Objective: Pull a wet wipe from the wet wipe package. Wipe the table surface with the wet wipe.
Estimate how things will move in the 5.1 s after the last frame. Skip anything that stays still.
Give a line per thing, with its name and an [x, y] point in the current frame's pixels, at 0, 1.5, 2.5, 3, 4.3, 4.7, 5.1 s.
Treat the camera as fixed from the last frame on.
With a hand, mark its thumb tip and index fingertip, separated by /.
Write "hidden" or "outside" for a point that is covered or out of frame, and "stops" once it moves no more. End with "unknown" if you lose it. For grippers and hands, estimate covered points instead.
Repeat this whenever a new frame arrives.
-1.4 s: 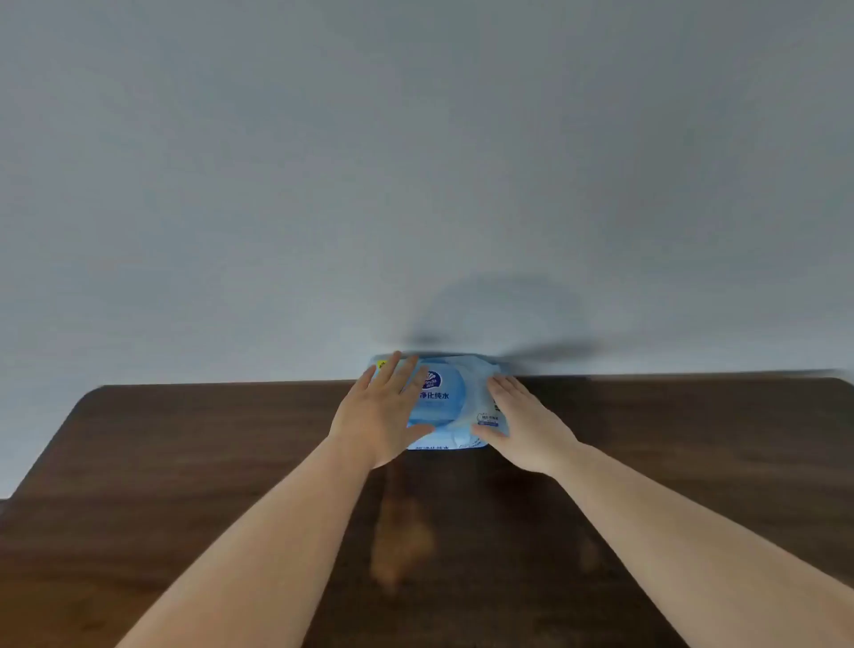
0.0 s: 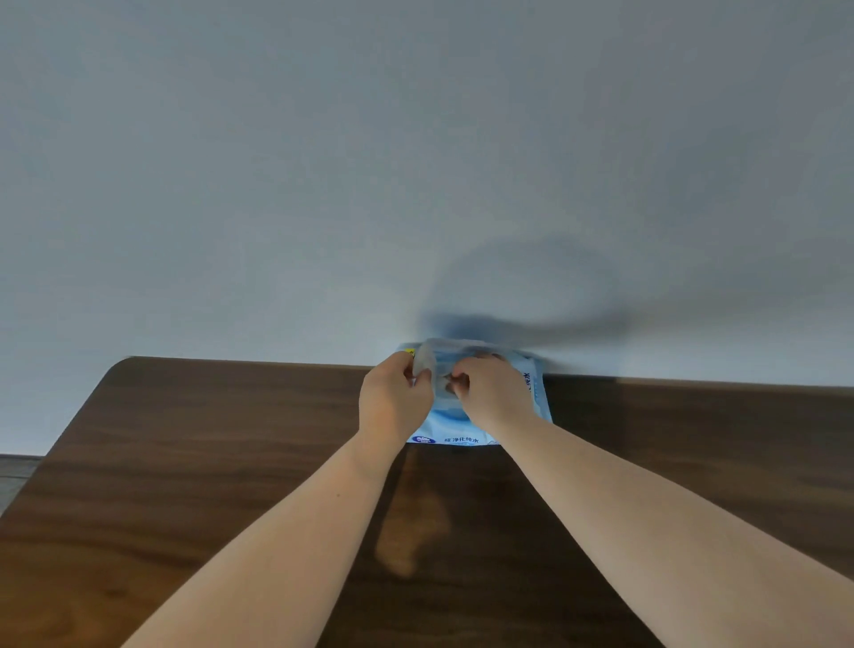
white wet wipe: hidden [374, 393] [227, 478] [115, 464] [622, 516] outside outside
blue wet wipe package with flip lid: [470, 395] [451, 390] stops
left hand: [420, 370]/[409, 385] [328, 384]/[336, 390] [123, 599]/[92, 550] [117, 597]/[88, 549] [510, 581]/[485, 505] [796, 600]/[754, 516] [809, 596]/[767, 510]
right hand: [451, 372]/[454, 377] [403, 355]/[399, 357] [229, 494]/[221, 482] [79, 496]/[88, 454] [581, 521]/[596, 477] outside outside

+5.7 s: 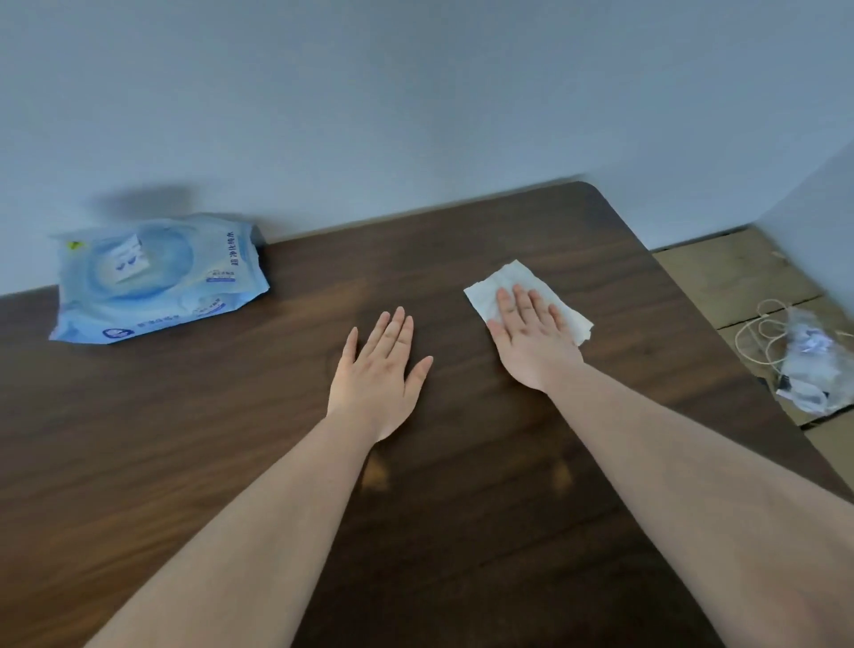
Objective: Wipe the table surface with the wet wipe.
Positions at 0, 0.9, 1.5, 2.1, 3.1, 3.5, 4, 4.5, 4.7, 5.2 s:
white wet wipe: [527, 309] outside outside [256, 347] [580, 306] [629, 351] [380, 404] outside outside outside
left hand: [429, 352]/[409, 308] outside outside [19, 535]/outside [306, 407]/[273, 351] [307, 407]/[273, 353] [106, 551]/[79, 475] outside outside outside
right hand: [495, 318]/[503, 286] outside outside [217, 368]/[225, 325] [545, 301]/[566, 278] [587, 342]/[612, 319] [346, 424]/[358, 375] outside outside outside

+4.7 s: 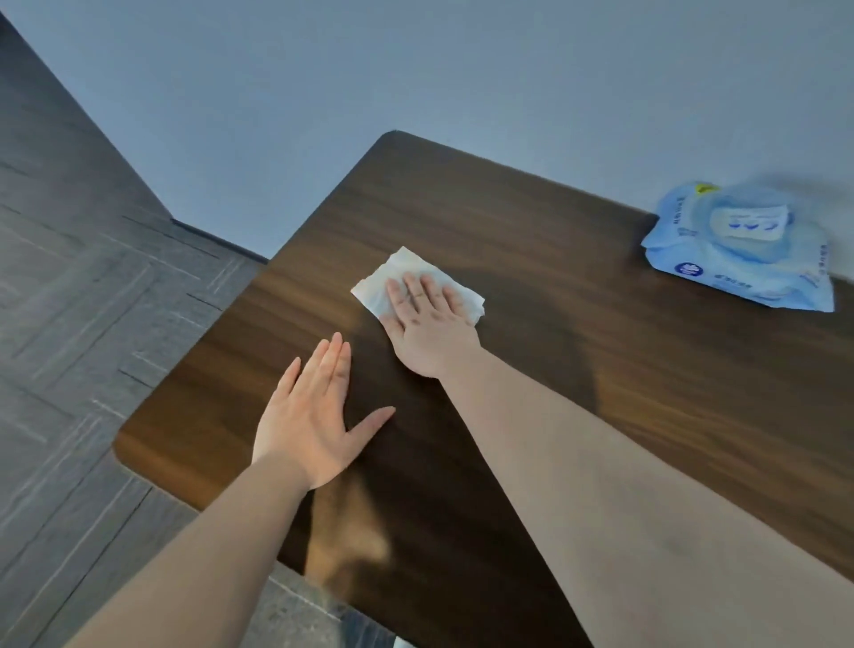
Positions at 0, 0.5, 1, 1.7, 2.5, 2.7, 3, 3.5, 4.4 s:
white wet wipe: [416, 293] [344, 267] [535, 322] outside outside outside [684, 368] [418, 291] [355, 310]
left hand: [392, 397]/[345, 331] [388, 400]/[347, 330] [442, 417]/[403, 348] outside outside [826, 517]/[763, 419] [529, 446]/[481, 361] [374, 419]/[317, 347] [371, 420]/[317, 346]
right hand: [388, 310]/[393, 277] [316, 284]/[318, 252] [505, 337]/[509, 301] outside outside outside [650, 376]/[658, 341] [388, 306]/[396, 274] [325, 332]/[328, 293]

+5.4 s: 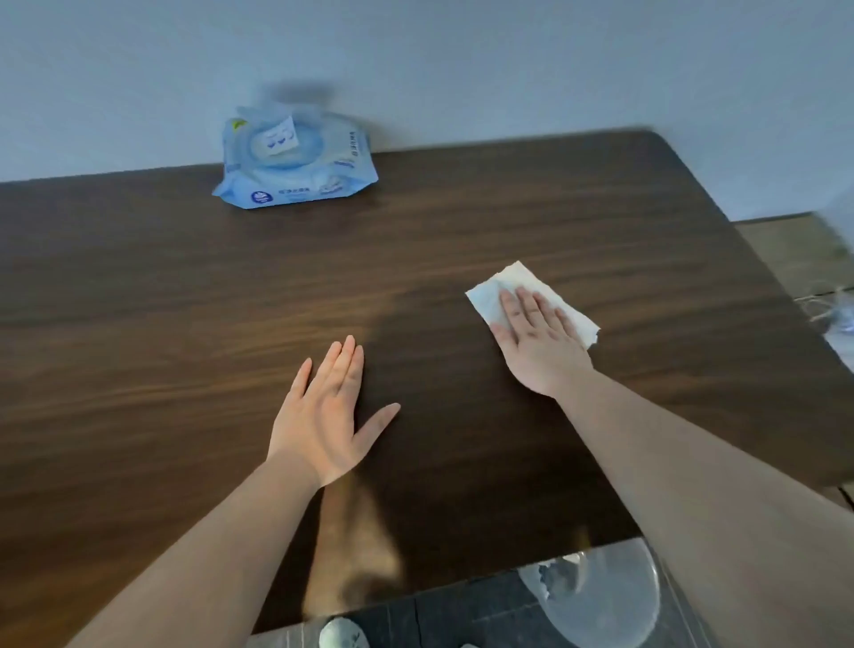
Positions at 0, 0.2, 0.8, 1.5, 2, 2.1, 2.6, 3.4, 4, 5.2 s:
white wet wipe: [531, 309] [659, 321] [723, 343] [312, 340] outside outside outside [569, 346] [764, 378] [49, 487]
left hand: [395, 397]/[359, 336] [451, 377]/[406, 319] [446, 372]/[401, 315] [65, 498]/[26, 437] outside outside outside [410, 421]/[366, 353] [503, 398]/[460, 334] outside
right hand: [498, 322]/[506, 287] [622, 320]/[637, 294] [683, 328]/[712, 311] [274, 359]/[292, 316] outside outside outside [533, 350]/[547, 316] [721, 360]/[753, 341] outside/[20, 466]

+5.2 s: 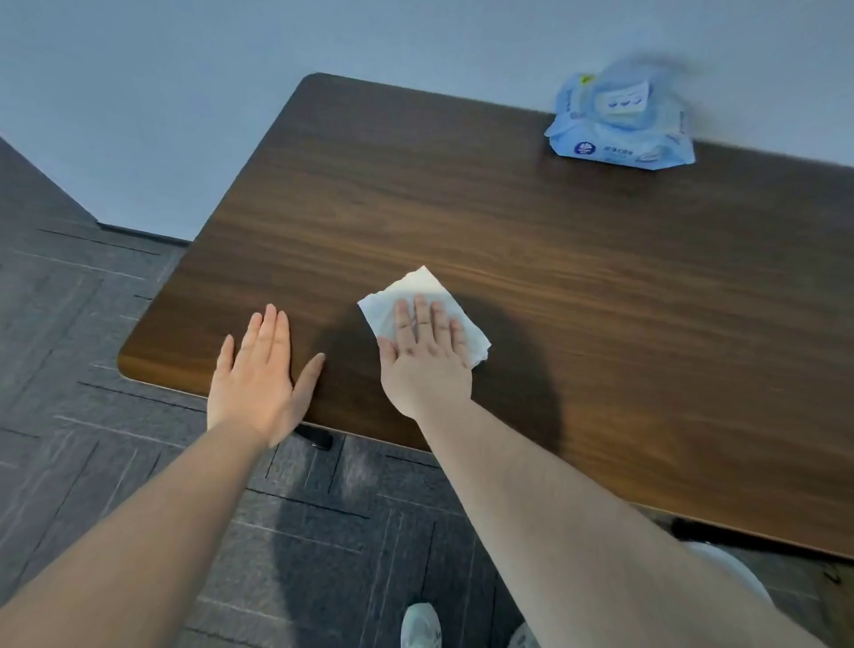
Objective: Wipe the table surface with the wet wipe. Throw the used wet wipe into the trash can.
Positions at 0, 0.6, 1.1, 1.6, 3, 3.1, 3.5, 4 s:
white wet wipe: [423, 318] [343, 311] [619, 353] outside outside outside [850, 635] [800, 638]
left hand: [317, 351]/[276, 308] [301, 350]/[279, 309] [466, 361]/[434, 306] [729, 401]/[689, 339] outside outside outside outside
right hand: [387, 334]/[404, 295] [308, 340]/[309, 301] [585, 366]/[589, 327] outside outside outside outside/[837, 644] [803, 627]/[806, 631]

